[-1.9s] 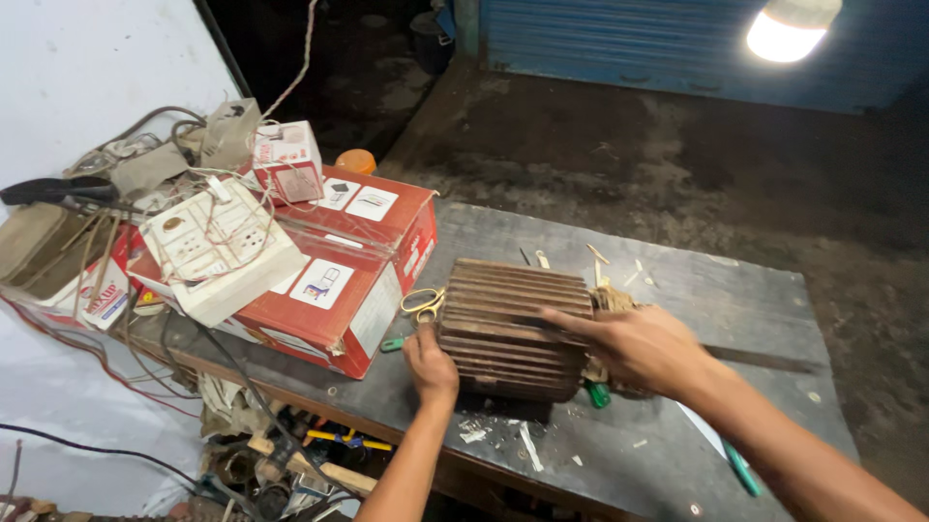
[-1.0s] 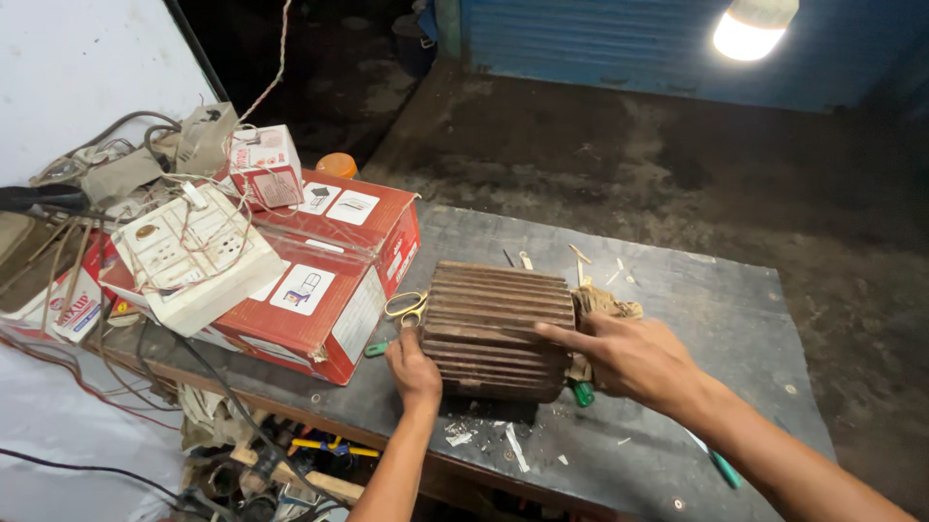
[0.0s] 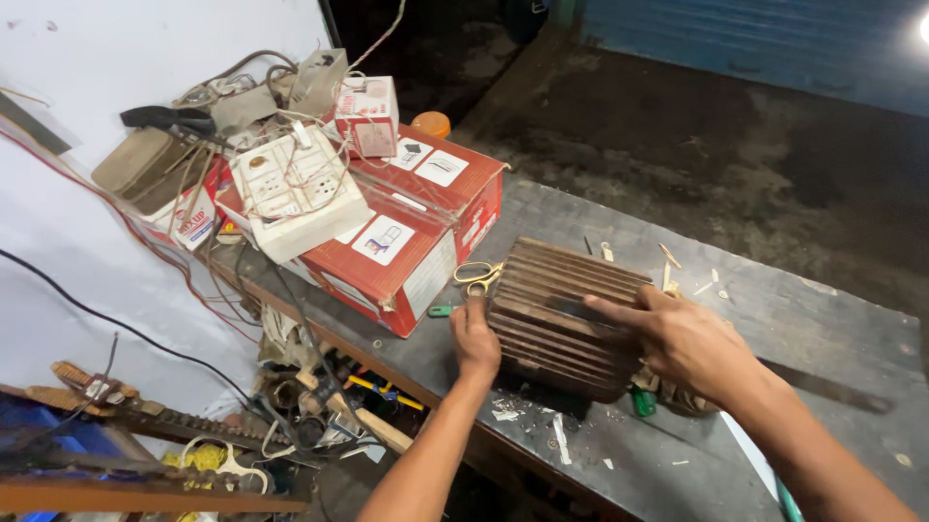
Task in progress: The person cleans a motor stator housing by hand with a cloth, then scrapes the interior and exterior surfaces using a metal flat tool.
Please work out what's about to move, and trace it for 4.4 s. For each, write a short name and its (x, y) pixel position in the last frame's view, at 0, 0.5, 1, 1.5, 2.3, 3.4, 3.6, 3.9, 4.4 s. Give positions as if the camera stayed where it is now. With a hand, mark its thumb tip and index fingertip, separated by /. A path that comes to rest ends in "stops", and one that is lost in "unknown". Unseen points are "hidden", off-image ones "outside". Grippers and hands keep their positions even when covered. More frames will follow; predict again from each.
long flat metal blade: (718, 355) (717, 346) (739, 348) (724, 361) (699, 382) (653, 373) (672, 382) (628, 349) (658, 372)
left hand: (474, 292)/(490, 314) (461, 302)/(480, 308) (475, 297)/(487, 300) (477, 291)/(496, 305) (477, 290)/(490, 312) (474, 290)/(490, 304) (475, 285)/(486, 311) (480, 291)/(483, 289) (472, 297)/(486, 323)
right hand: (647, 342)/(587, 292) (649, 349)/(597, 299) (666, 348)/(601, 296) (705, 396)/(652, 346) (613, 373)/(577, 336) (593, 358)/(583, 340) (627, 369)/(617, 349) (594, 349)/(565, 326) (591, 354)/(564, 333)

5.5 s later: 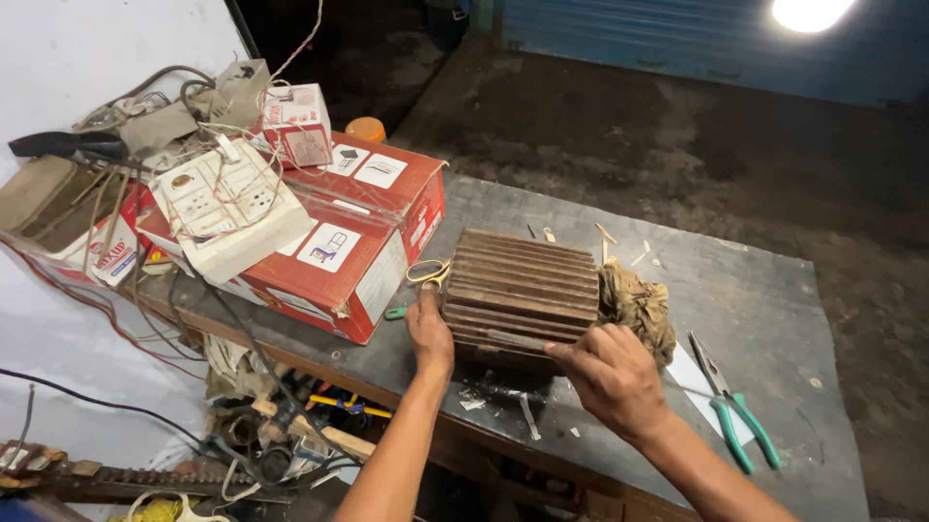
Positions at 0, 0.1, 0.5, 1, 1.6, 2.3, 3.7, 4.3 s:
long flat metal blade: (610, 365) (616, 366) (560, 351) (592, 359) (589, 358) (621, 386) (624, 386) (558, 365)
left hand: (425, 288)/(446, 303) (429, 287)/(444, 315) (425, 290)/(445, 312) (418, 294)/(435, 328) (417, 296)/(431, 327) (423, 295)/(433, 327) (423, 294)/(434, 323) (417, 295)/(435, 319)
right hand: (561, 356)/(551, 346) (561, 360)/(550, 347) (504, 345)/(489, 336) (542, 352)/(517, 342) (549, 357)/(520, 342) (563, 384)/(548, 368) (562, 380)/(550, 366) (512, 372)/(494, 353)

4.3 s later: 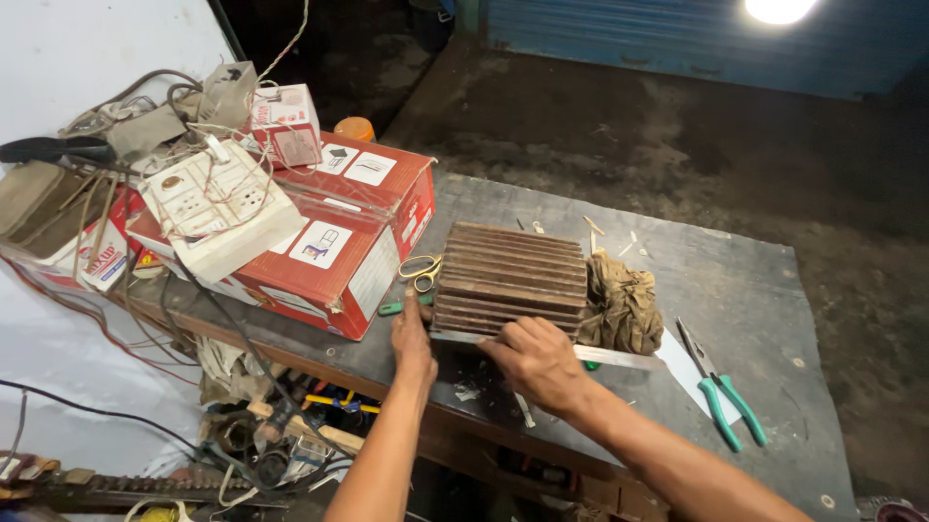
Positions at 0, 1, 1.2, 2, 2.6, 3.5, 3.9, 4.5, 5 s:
finned metal motor stator housing: (509, 290) (514, 293) (511, 291) (518, 292) (509, 292) (513, 288) (511, 278) (526, 254) (515, 252)
long flat metal blade: (544, 348) (698, 293) stops
dirty brown cloth: (623, 306) (617, 314) (613, 322) (489, 301) (603, 332) (551, 278) (550, 266) (545, 280) (539, 275)
left hand: (407, 291)/(426, 315) (428, 285)/(435, 275) (423, 285)/(443, 285) (443, 300)/(455, 291) (428, 292)/(430, 291) (451, 259)/(444, 264) (467, 216)/(459, 240) (503, 194)/(496, 199) (502, 171)/(480, 197)
right hand: (502, 361)/(483, 343) (614, 295)/(624, 268) (589, 315)/(595, 275) (444, 321)/(419, 292) (578, 354)/(553, 311) (513, 242)/(523, 235) (528, 222)/(542, 229) (558, 232)/(574, 245) (529, 230)/(549, 230)

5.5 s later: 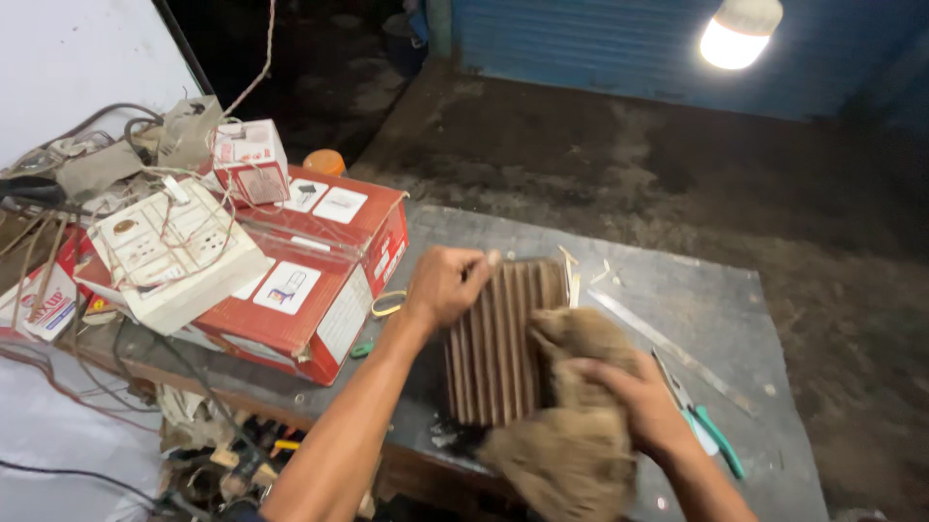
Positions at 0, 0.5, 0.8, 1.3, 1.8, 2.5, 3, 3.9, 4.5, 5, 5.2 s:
finned metal motor stator housing: (501, 341) (519, 360) (495, 346) (465, 357) (471, 367) (475, 375) (472, 364) (466, 362) (471, 363) stops
dirty brown cloth: (573, 421) (627, 365) (574, 405) (547, 412) (439, 321) (457, 320) (502, 260) (530, 316) (517, 317) (533, 328) (524, 308)
left hand: (498, 259)/(482, 274) (515, 320)/(508, 293) (472, 300)/(474, 222) (400, 298)/(415, 277) (400, 322)/(402, 298) (401, 308)/(406, 296) stops
right hand: (591, 365)/(575, 357) (595, 302)/(582, 283) (579, 335)/(574, 324) (531, 333)/(542, 315) (487, 352)/(441, 315) (455, 342)/(474, 304) (545, 235)/(583, 255) (437, 334)/(435, 328) (489, 309)/(453, 305) (484, 329)/(463, 327) (502, 280)/(503, 256)

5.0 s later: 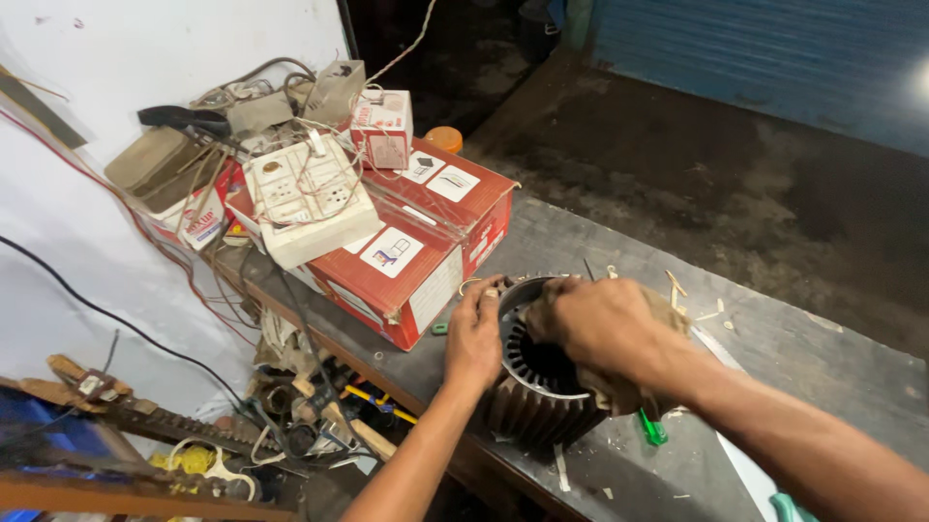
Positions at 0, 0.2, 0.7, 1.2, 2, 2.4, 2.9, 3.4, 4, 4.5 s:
dirty brown cloth: (621, 345) (617, 322) (590, 377) (678, 332) (670, 369) (609, 354) (628, 374) (714, 334) (615, 388) (664, 324)
right hand: (569, 333)/(546, 325) (600, 287)/(606, 264) (517, 355)/(522, 362) (597, 305)/(629, 306) (577, 350)/(606, 335) (548, 339)/(563, 318) (567, 360)/(579, 335) (662, 251)/(671, 231) (551, 353)/(580, 332) (658, 231)/(668, 238)

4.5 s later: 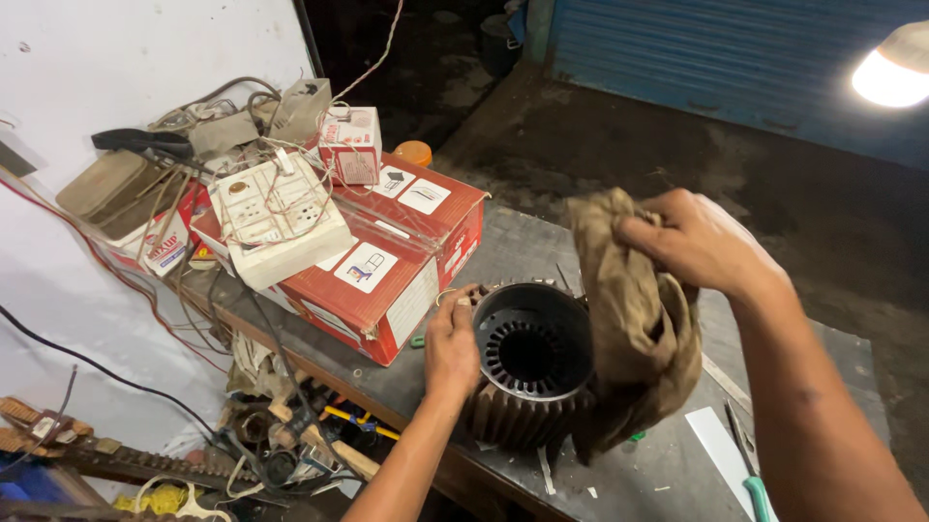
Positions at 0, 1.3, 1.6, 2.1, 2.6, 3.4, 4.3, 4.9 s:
dirty brown cloth: (634, 322) (616, 301) (593, 339) (700, 383) (600, 316) (691, 385) (615, 375) (619, 334)
right hand: (624, 234)/(633, 240) (606, 252)/(610, 251) (588, 314)/(584, 291) (787, 364)/(769, 349) (602, 301)/(598, 266) (731, 376)/(739, 335) (613, 349)/(615, 328) (616, 261)/(612, 247)

